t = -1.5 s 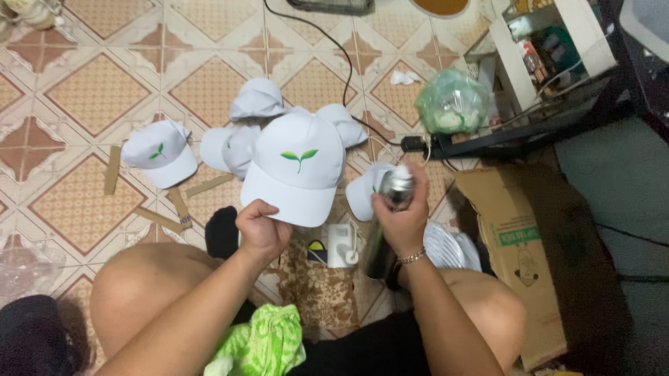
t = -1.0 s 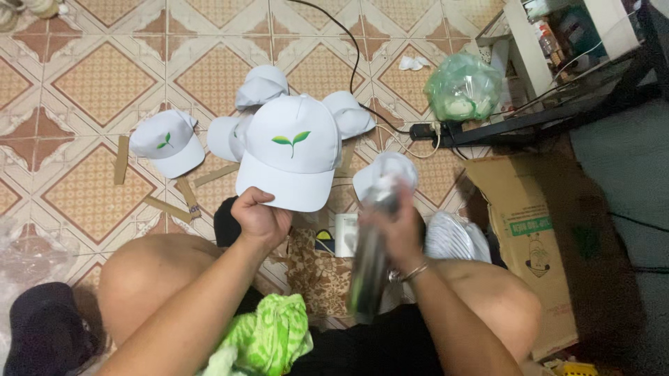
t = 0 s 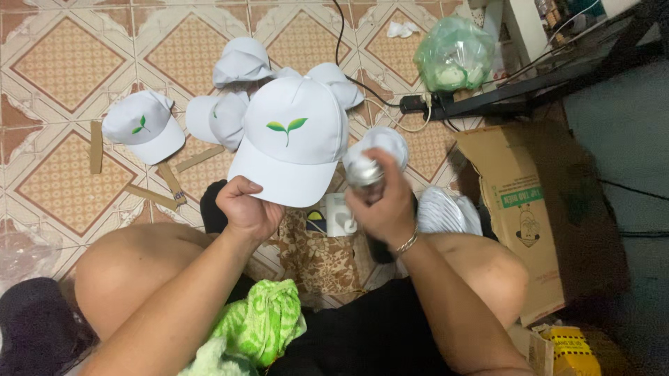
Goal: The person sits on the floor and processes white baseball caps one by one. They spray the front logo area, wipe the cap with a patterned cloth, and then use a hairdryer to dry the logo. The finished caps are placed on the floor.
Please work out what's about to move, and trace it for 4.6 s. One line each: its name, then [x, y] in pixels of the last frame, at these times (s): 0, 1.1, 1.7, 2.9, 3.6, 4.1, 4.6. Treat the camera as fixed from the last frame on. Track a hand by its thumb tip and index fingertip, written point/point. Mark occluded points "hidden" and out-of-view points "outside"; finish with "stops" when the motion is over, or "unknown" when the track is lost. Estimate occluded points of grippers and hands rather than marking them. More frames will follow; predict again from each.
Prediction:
white cap with green sprout logo: [290, 140] [306, 149] [310, 151] [291, 145] [332, 208] [331, 157] [322, 52]
silver spray can: [372, 204] [372, 209] [366, 198] [377, 193] [379, 252] stops
left hand: [252, 185]/[273, 143] [270, 205]/[283, 184] [290, 209]/[298, 202] [281, 188]/[285, 192] [298, 208]/[306, 208] [259, 188]/[247, 156] [270, 196]/[273, 162]
right hand: [347, 194]/[363, 158] [360, 181]/[387, 140] [341, 185]/[362, 145] [362, 167]/[387, 135] [386, 173]/[375, 178] [394, 145]/[377, 146] [356, 64]/[345, 58]

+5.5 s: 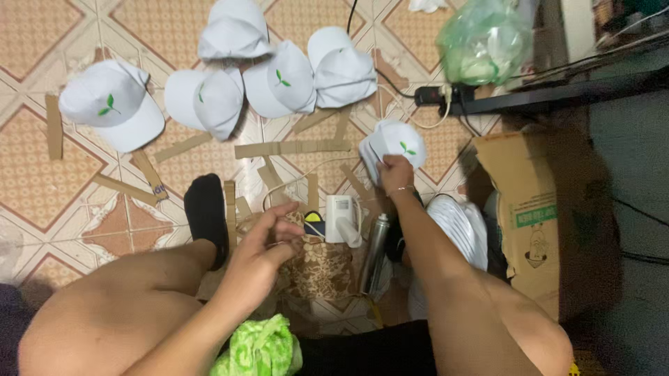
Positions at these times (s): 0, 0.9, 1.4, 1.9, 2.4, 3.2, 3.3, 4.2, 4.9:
white cap with green sprout logo: [394, 148] [360, 264] [392, 276] [317, 138] [194, 114] [322, 345] outside outside outside
striped watermelon plush toy: outside outside outside outside outside outside outside [387, 369] [359, 324]
left hand: [291, 250]/[297, 209] [353, 247]/[337, 201] [358, 251]/[351, 230] [292, 193]/[272, 184] [202, 164]/[205, 150] [225, 318]/[213, 279] outside/[232, 351] outside outside
right hand: [380, 167]/[385, 160] [400, 287]/[418, 273] [444, 284]/[465, 275] [346, 203]/[365, 187] [235, 308]/[252, 305] outside outside outside outside

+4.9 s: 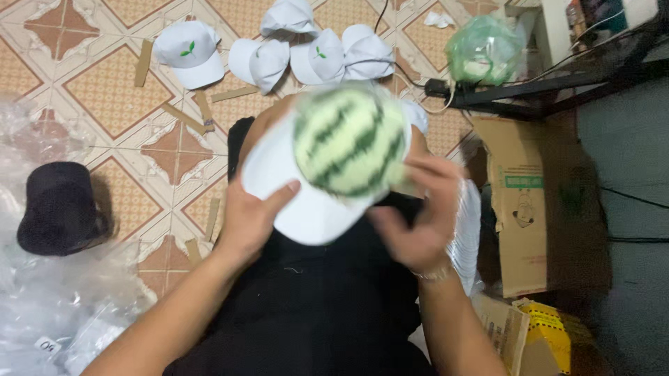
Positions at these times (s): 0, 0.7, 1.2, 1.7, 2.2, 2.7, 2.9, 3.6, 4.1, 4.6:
white cap with green sprout logo: [319, 172] [298, 184] [318, 220] [324, 216] [331, 215] [330, 213] [338, 210] [329, 235] [345, 221] [367, 228]
striped watermelon plush toy: [349, 142] [330, 161] [369, 173] [363, 185] [366, 184] [368, 181] [364, 184] [368, 213] [390, 207] hidden
bright green patterned cloth: hidden [468, 204] [327, 187] [330, 181] [326, 213] [337, 207] [330, 205] [328, 215] hidden hidden
left hand: [296, 185]/[284, 158] [270, 195]/[266, 163] [296, 214]/[300, 200] [295, 218]/[301, 184] [296, 218]/[304, 180] [301, 222]/[299, 183] [313, 241]/[309, 178] [297, 250]/[305, 214] [334, 293]/[346, 214] [349, 291]/[378, 218]
right hand: [375, 210]/[410, 179] [531, 212]/[490, 170] [319, 243]/[314, 198] [316, 232]/[319, 224] [323, 232]/[314, 202] [345, 243]/[343, 205] [343, 242]/[321, 227] [341, 272]/[324, 253] [325, 260]/[323, 259] [349, 275]/[351, 261]

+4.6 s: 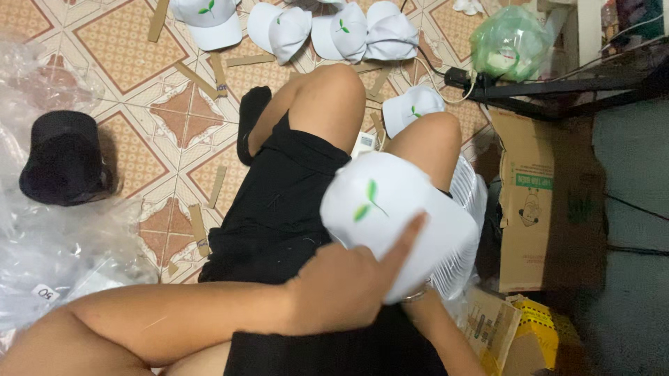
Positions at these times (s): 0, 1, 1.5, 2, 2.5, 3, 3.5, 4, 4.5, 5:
white cap with green sprout logo: [392, 221] [360, 202] [328, 83] [280, 45] [304, 34] [337, 107] [354, 213] [357, 224] [351, 219] [350, 215]
striped watermelon plush toy: hidden hidden [371, 122] [316, 56] [334, 53] [377, 117] hidden hidden hidden hidden
bright green patterned cloth: hidden hidden [339, 64] [282, 35] [308, 22] [339, 85] hidden hidden hidden hidden
brown and cream patterned cloth: hidden hidden hidden [324, 190] [344, 189] [519, 183] [385, 202] [385, 215] [386, 202] [381, 199]
left hand: [374, 284]/[412, 214] [357, 268]/[362, 186] [283, 80]/[291, 78] [247, 44]/[264, 60] [262, 30]/[285, 54] [312, 151]/[314, 120] [324, 236]/[329, 195] [327, 218]/[334, 179] [333, 222]/[330, 182] [321, 247]/[326, 204]
right hand: [365, 265]/[368, 252] [338, 231]/[344, 206] [448, 104]/[449, 101] [324, 197]/[325, 189] [358, 176]/[365, 164] [624, 197]/[565, 162] [343, 232]/[343, 195] [364, 250]/[353, 226] [349, 238]/[347, 217] [358, 250]/[346, 249]

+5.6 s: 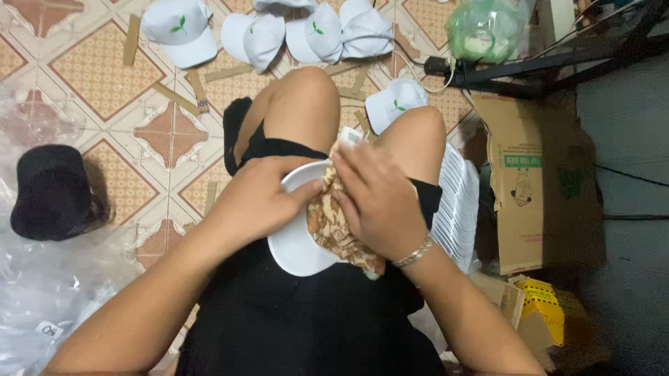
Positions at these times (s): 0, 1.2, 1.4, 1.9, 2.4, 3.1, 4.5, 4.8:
white cap with green sprout logo: [319, 217] [340, 212] [345, 207] [391, 213] [353, 177] [348, 181] [374, 32] outside
striped watermelon plush toy: hidden hidden hidden hidden [315, 258] [325, 245] hidden hidden
brown and cream patterned cloth: [343, 217] [368, 202] [378, 191] [371, 194] [363, 198] [358, 204] hidden hidden
white handheld dryer: [350, 138] [350, 138] [350, 138] [350, 138] [350, 138] [350, 138] [350, 138] [347, 152]
left hand: [310, 188]/[315, 169] [303, 223]/[314, 195] [331, 247]/[339, 195] [403, 295]/[445, 258] [334, 181]/[343, 149] [329, 189]/[342, 154] [334, 69]/[353, 51] [319, 27]/[331, 2]
right hand: [342, 199]/[342, 164] [317, 232]/[313, 214] [342, 236]/[330, 219] [363, 273]/[370, 239] [330, 234]/[327, 221] [372, 217]/[394, 194] [382, 65]/[475, 22] [341, 156]/[343, 155]

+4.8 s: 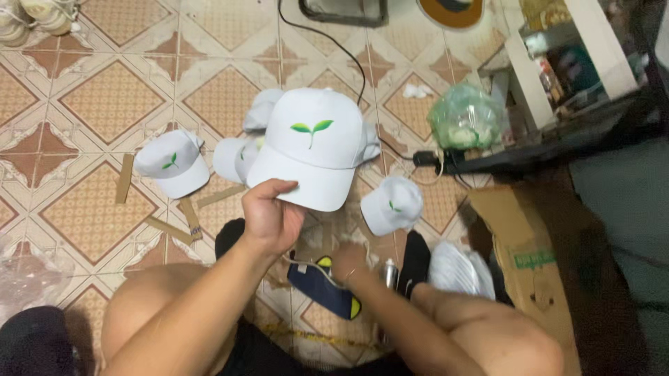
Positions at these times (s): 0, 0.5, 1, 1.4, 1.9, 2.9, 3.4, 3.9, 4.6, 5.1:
white cap with green sprout logo: [308, 146] [276, 113] [288, 97] [341, 161] [355, 152] [322, 142] [317, 140] [319, 138] [313, 143] [315, 148]
brown and cream patterned cloth: hidden hidden [322, 153] [338, 178] [356, 207] [338, 195] [362, 175] [349, 181] hidden hidden
white handheld dryer: [344, 265] [342, 257] [463, 153] [474, 154] [488, 162] [405, 189] [431, 170] [424, 169] [420, 172] [400, 184]
left hand: [289, 182]/[300, 148] [255, 170]/[264, 125] [211, 143]/[252, 110] [242, 149]/[292, 137] [286, 182]/[310, 147] [293, 177]/[302, 156] [293, 182]/[299, 161] [292, 180]/[296, 156] [304, 185]/[308, 181] [310, 191]/[315, 191]
right hand: [335, 256]/[338, 252] [346, 263]/[350, 256] [432, 207]/[436, 193] [434, 190]/[433, 173] [439, 196]/[453, 174] [411, 223]/[412, 217] [414, 210]/[410, 211] [409, 206]/[404, 208] [407, 212]/[406, 213] [406, 216]/[408, 211]

